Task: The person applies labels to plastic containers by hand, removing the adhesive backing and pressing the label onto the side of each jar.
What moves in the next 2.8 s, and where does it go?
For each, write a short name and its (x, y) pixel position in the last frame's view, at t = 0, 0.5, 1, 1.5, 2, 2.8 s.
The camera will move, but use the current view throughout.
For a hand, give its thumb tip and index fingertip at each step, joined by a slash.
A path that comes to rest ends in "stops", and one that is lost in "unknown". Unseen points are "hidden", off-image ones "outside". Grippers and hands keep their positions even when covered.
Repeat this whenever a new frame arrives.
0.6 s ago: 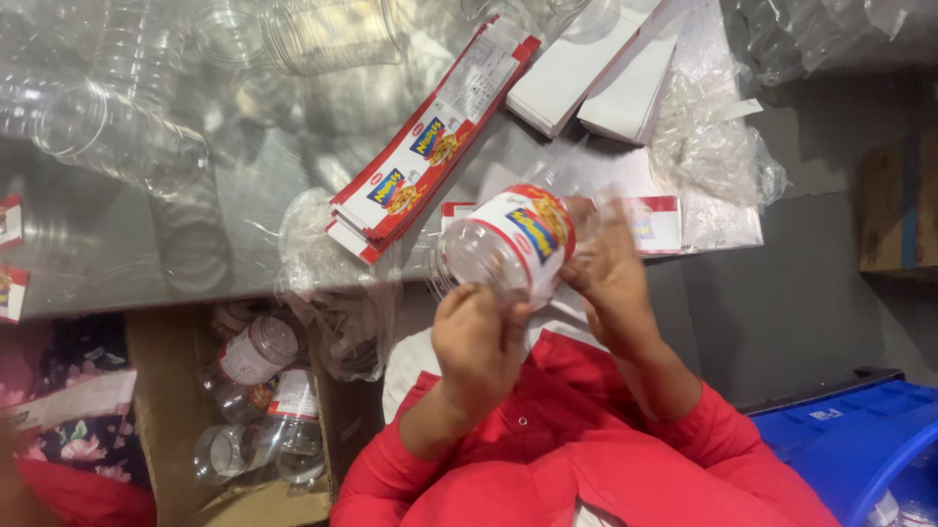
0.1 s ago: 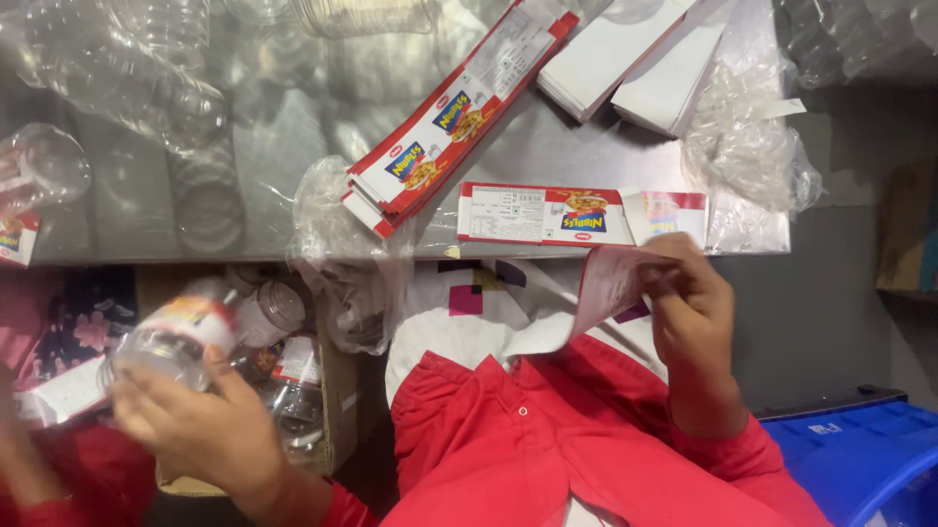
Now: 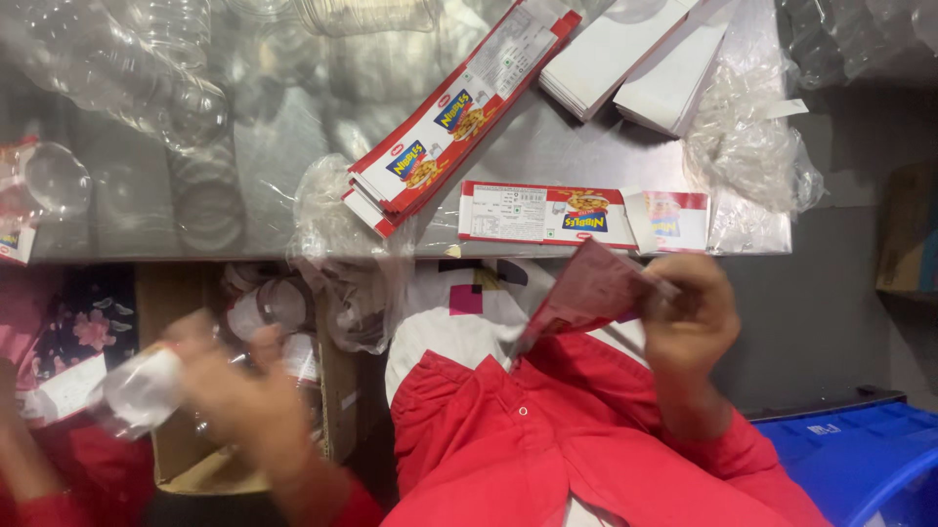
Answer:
clear plastic jar with red label: (144, 392) (250, 435) stops
red and white label strip: (586, 293) (518, 323) (538, 339) (552, 334) (578, 296) (538, 339)
left hand: (274, 329)/(193, 322) (507, 318)/(508, 292) (531, 314)/(539, 299) (546, 318)/(544, 299) (548, 335)/(544, 297) (533, 316)/(533, 293)
right hand: (640, 291)/(654, 273) (549, 330)/(553, 283) (546, 331)/(536, 313) (561, 320)/(556, 305) (617, 302)/(613, 290) (557, 332)/(550, 316)

